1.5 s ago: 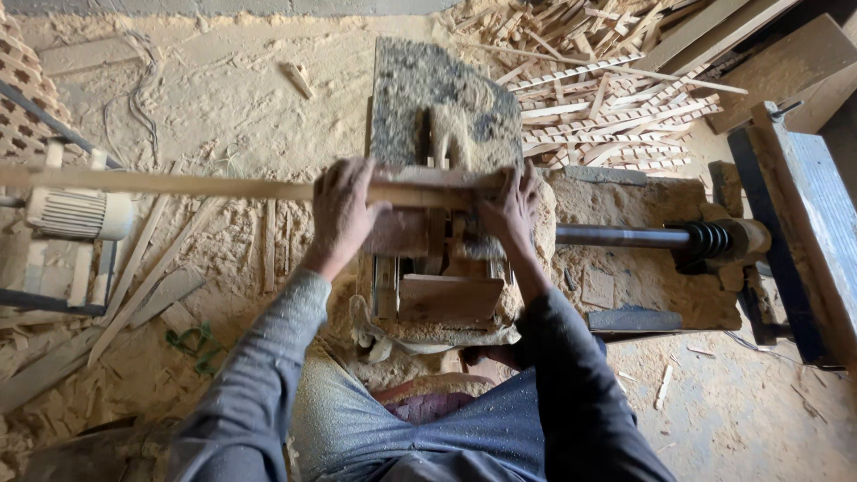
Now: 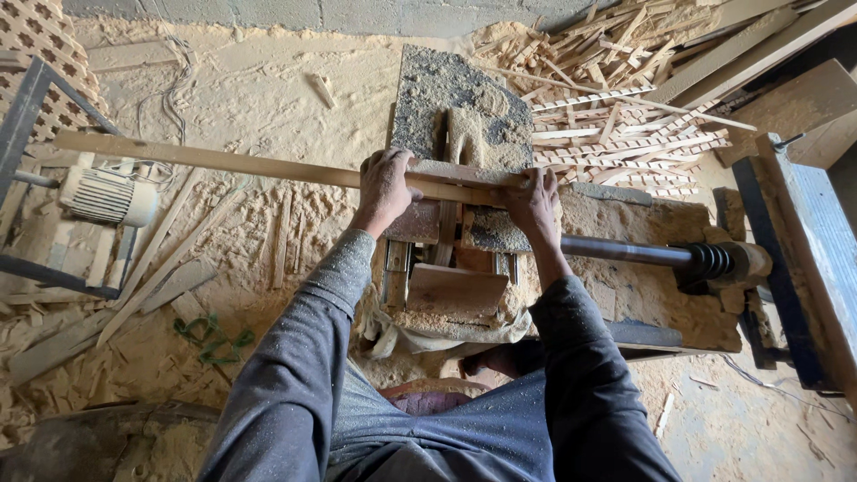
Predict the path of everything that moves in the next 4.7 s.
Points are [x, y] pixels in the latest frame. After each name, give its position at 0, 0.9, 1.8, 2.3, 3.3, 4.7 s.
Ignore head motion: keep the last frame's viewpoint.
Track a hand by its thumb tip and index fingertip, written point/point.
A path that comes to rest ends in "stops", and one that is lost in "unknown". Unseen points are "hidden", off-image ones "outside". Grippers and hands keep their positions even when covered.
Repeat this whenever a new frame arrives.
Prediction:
long wooden strip: [297, 170] [303, 152] [330, 159] [324, 182] [363, 158] [357, 176]
sliding saw table with wooden fence: [453, 204] [455, 186] [467, 190] [463, 212] [464, 184] [466, 201]
left hand: [422, 195]/[412, 158] [347, 165]/[330, 145] [434, 179]/[418, 147] [432, 201]/[417, 170] [431, 171]/[418, 137] [431, 189]/[417, 153]
right hand: [490, 189]/[524, 175] [499, 178]/[522, 157] [527, 181]/[540, 185] [526, 200]/[542, 206] [555, 180]/[570, 178] [516, 191]/[536, 172]

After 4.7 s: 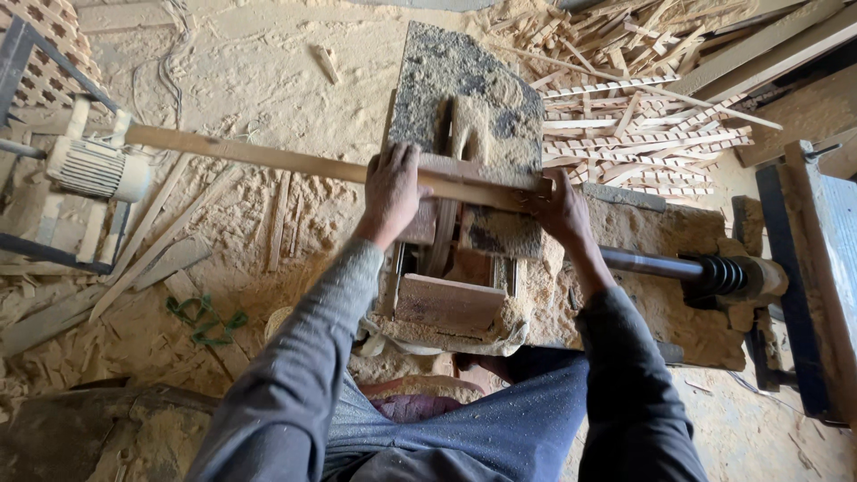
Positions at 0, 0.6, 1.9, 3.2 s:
long wooden strip: [351, 171] [404, 161] [399, 176] [434, 203]
sliding saw table with wooden fence: [466, 204] [468, 186] [464, 200] [465, 224]
left hand: [430, 189]/[417, 150] [431, 170]/[419, 133] [429, 184]/[418, 147] [426, 209]/[414, 173]
right hand: [521, 197]/[544, 177] [519, 187]/[537, 172] [514, 192]/[539, 186] [512, 218]/[534, 219]

